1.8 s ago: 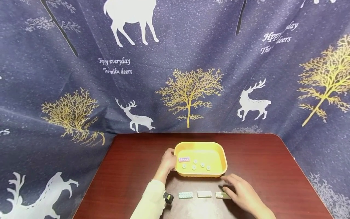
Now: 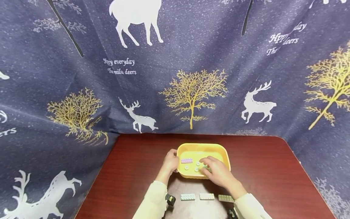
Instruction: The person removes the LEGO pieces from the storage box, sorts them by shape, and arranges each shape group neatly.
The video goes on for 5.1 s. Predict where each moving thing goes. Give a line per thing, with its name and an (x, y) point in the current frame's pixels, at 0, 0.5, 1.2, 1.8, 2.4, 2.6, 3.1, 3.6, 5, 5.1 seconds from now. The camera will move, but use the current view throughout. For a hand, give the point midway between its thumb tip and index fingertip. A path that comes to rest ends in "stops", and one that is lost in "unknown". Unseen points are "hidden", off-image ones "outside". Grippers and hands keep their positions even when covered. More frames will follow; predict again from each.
purple rectangular LEGO plate: (187, 161) (187, 161) (187, 161) (186, 161) (186, 161) (186, 161) (187, 159) (191, 158) (209, 160) (211, 161)
right hand: (200, 167) (194, 165) (188, 163) (185, 161) (184, 162) (183, 162) (185, 161) (188, 160) (205, 162) (206, 162)

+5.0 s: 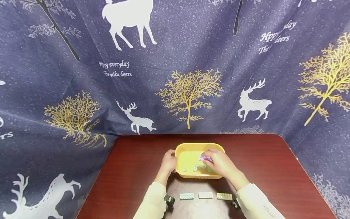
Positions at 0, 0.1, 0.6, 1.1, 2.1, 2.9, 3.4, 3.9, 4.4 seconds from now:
purple rectangular LEGO plate: (206, 159) (208, 159) (215, 164) (221, 167) (236, 182) (244, 193) (245, 197) stops
right hand: (202, 160) (204, 160) (210, 165) (216, 169) (232, 183) (239, 195) (240, 199) stops

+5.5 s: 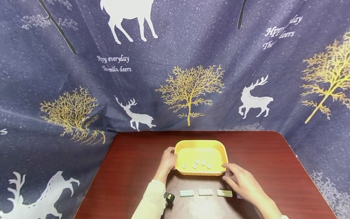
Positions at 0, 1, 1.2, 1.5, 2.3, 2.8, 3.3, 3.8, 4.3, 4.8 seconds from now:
right hand: (223, 172) (202, 162) (201, 161) (199, 162) (195, 161) (196, 163) (197, 162) (197, 158) (197, 160) (197, 165)

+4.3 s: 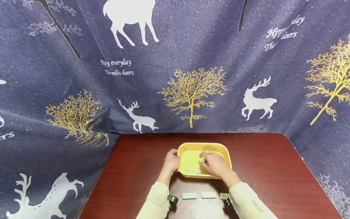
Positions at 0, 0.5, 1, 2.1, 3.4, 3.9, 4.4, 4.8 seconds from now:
small round green LEGO piece: (203, 159) (202, 165) (200, 173) (195, 194) (192, 207) stops
right hand: (200, 162) (199, 168) (197, 175) (192, 198) (191, 214) stops

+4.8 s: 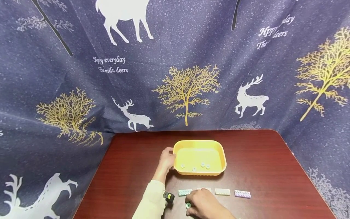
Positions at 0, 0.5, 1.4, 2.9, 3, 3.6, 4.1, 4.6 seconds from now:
right hand: (187, 212) (187, 198) (193, 173) (197, 161) (198, 161) (199, 165) stops

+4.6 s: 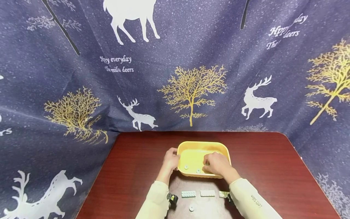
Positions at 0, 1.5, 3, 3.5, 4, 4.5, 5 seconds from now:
small round green LEGO piece: hidden (204, 168) (204, 195) (203, 201) (204, 206) stops
right hand: (204, 168) (200, 171) (201, 199) (201, 206) (200, 211) stops

